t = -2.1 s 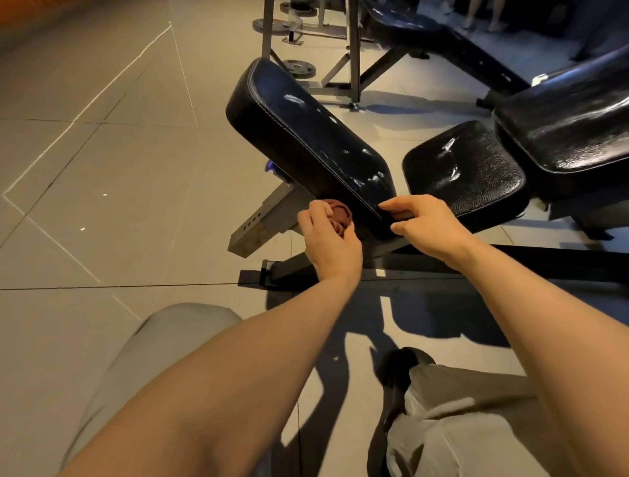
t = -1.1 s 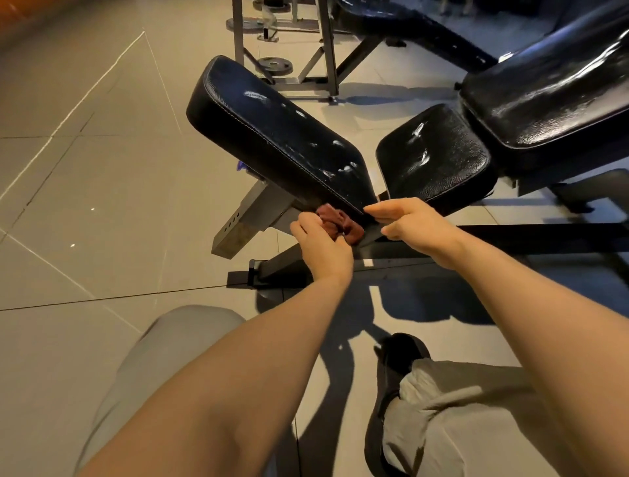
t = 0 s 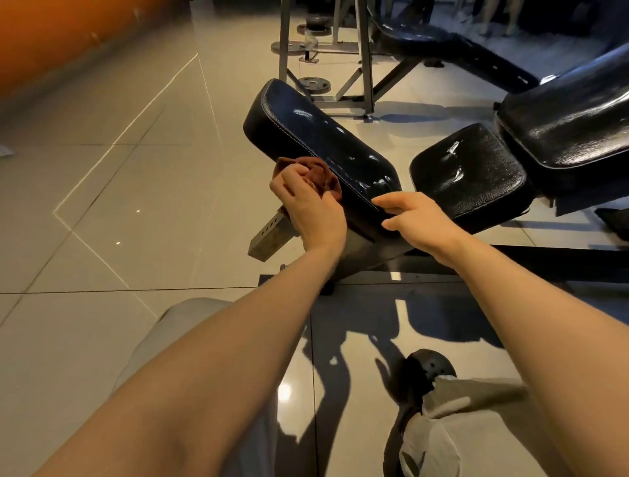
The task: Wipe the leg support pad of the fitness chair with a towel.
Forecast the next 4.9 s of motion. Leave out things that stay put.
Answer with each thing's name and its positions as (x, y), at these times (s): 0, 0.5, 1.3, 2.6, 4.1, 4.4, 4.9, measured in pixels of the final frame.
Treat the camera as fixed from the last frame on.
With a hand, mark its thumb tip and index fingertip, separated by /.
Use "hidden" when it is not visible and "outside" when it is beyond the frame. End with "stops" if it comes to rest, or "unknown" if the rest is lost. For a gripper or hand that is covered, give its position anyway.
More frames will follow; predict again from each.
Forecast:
reddish-brown towel: (314, 175) (292, 154) (264, 173) (277, 165) (234, 126) (227, 114) (233, 79)
left hand: (324, 191)/(309, 170) (301, 177)/(295, 146) (269, 184)/(258, 150) (284, 180)/(264, 152) (206, 122)/(216, 116) (228, 98)/(241, 77) (243, 83)/(257, 85)
right hand: (387, 223)/(372, 196) (340, 186)/(328, 157) (305, 165)/(302, 151) (330, 168)/(318, 148) (246, 146)/(245, 91) (236, 123)/(237, 91) (226, 82)/(244, 81)

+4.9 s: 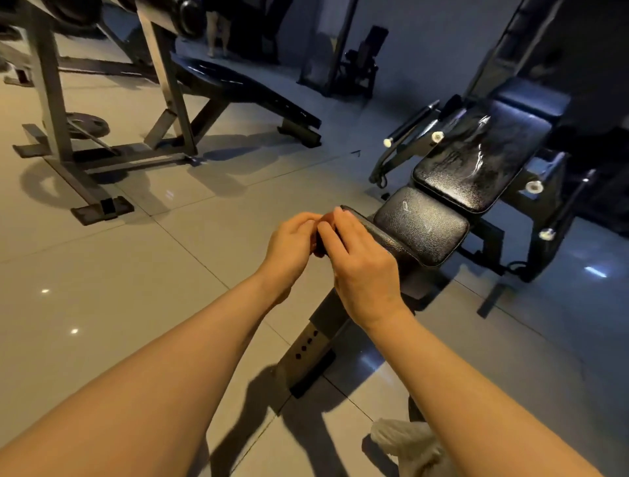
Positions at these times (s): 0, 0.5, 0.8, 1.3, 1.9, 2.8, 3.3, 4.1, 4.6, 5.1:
reddish-brown towel: (325, 224) (336, 253) (334, 298) (369, 247) (340, 214) (353, 224) (367, 254) (372, 279) (359, 233) (347, 229)
left hand: (312, 219)/(332, 218) (316, 216)/(334, 216) (313, 221)/(330, 216) (299, 238)/(306, 217) (304, 214)/(323, 215) (310, 213)/(331, 217) (313, 234)/(330, 215) (312, 239)/(332, 215) (312, 228)/(331, 214) (300, 228)/(321, 193)
right hand: (342, 235)/(328, 221) (347, 263)/(345, 237) (346, 312)/(353, 262) (341, 273)/(348, 233) (317, 240)/(316, 220) (317, 253)/(326, 216) (349, 264)/(367, 236) (387, 279)/(398, 253) (339, 247)/(352, 214) (317, 245)/(329, 216)

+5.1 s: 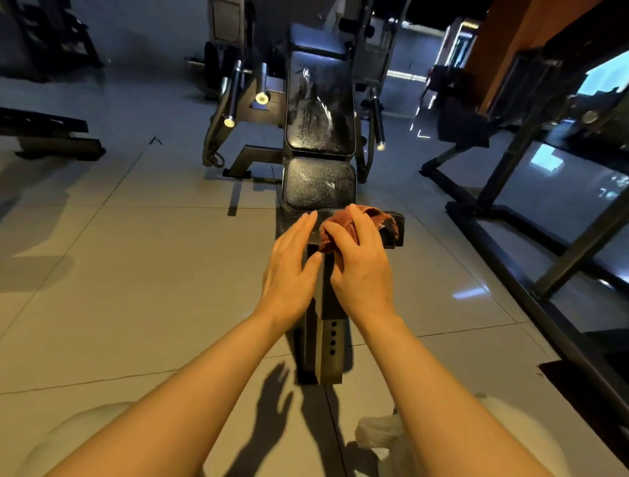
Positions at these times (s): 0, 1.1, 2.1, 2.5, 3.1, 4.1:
reddish-brown towel: (356, 226) (339, 229) (340, 240) (327, 227) (310, 237) (294, 239)
left hand: (317, 253)/(315, 210) (306, 256)/(320, 216) (279, 230)/(308, 207) (285, 229)/(309, 206) (285, 229)/(311, 207) (282, 224)/(304, 209)
right hand: (335, 256)/(329, 225) (324, 256)/(320, 225) (339, 247)/(363, 216) (304, 233)/(316, 219) (289, 246)/(301, 229) (299, 235)/(311, 230)

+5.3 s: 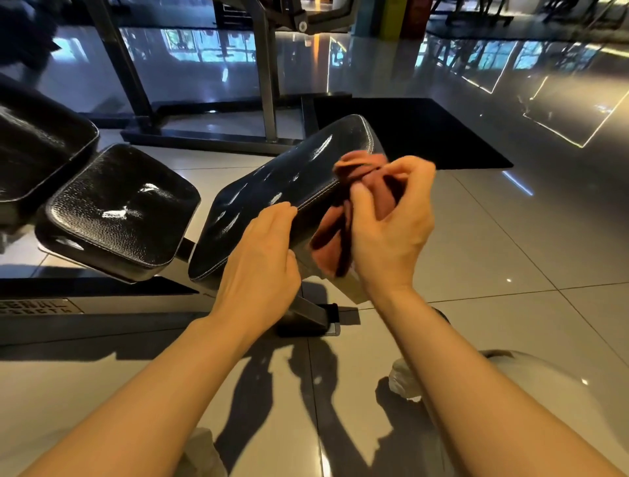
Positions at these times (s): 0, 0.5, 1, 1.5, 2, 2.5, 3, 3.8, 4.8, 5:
reddish-brown towel: (354, 202) (308, 235) (332, 215) (371, 183) (367, 187) (305, 222) (284, 240) (316, 195) (317, 237) (339, 220)
left hand: (289, 246)/(296, 203) (286, 257)/(293, 207) (280, 254)/(285, 205) (281, 247)/(287, 208) (280, 247)/(286, 210) (270, 247)/(283, 209) (250, 258)/(264, 214) (276, 244)/(289, 209) (299, 256)/(305, 213) (308, 248)/(315, 194)
right hand: (364, 184)/(381, 170) (315, 238)/(314, 226) (338, 212)/(341, 199) (363, 191)/(375, 170) (376, 193)/(382, 164) (317, 228)/(311, 205) (294, 241)/(288, 216) (310, 229)/(309, 200) (318, 244)/(309, 218) (347, 213)/(348, 191)

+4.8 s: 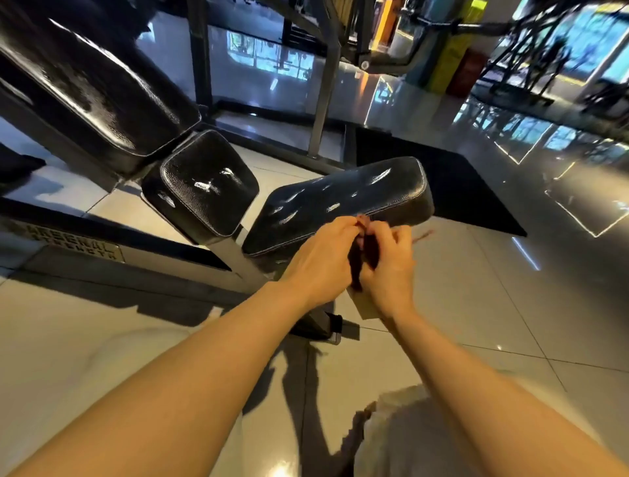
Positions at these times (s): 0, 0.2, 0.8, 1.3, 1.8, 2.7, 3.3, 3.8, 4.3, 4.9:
reddish-brown towel: (365, 246) (390, 235) (406, 220) (319, 257) (286, 255) (305, 254) (297, 264) (289, 293) (271, 283) (309, 242)
left hand: (350, 256)/(362, 224) (360, 251)/(376, 211) (342, 263)/(348, 217) (284, 268)/(302, 228) (263, 268)/(288, 242) (246, 265)/(281, 237) (240, 265)/(273, 239) (234, 263)/(267, 237) (231, 263)/(263, 240) (234, 262)/(270, 239)
right hand: (363, 251)/(362, 229) (398, 232)/(403, 215) (405, 219)/(411, 207) (324, 260)/(326, 235) (288, 264)/(289, 242) (314, 263)/(314, 250) (300, 268)/(309, 262) (295, 296)/(300, 289) (277, 283)/(278, 275) (298, 247)/(308, 242)

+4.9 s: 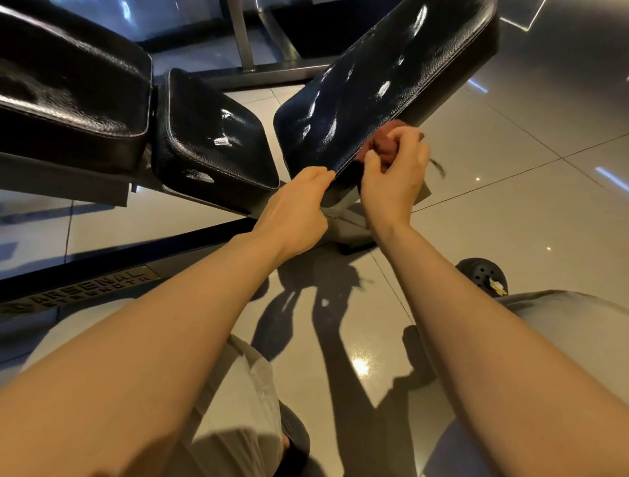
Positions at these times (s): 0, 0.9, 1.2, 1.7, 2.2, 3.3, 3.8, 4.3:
reddish-brown towel: (383, 144) (415, 137) (347, 188) (335, 189) (342, 192) (263, 178) (167, 153) (175, 163)
left hand: (311, 208)/(331, 164) (310, 209)/(325, 169) (305, 210)/(320, 169) (285, 228)/(304, 178) (296, 226)/(314, 177) (237, 193)/(247, 151) (179, 219)/(144, 152) (189, 222)/(164, 167)
right hand: (372, 155)/(381, 144) (411, 141)/(427, 125) (344, 202)/(343, 194) (332, 204)/(333, 197) (345, 206)/(340, 194) (268, 191)/(260, 169) (190, 189)/(166, 162) (201, 195)/(171, 160)

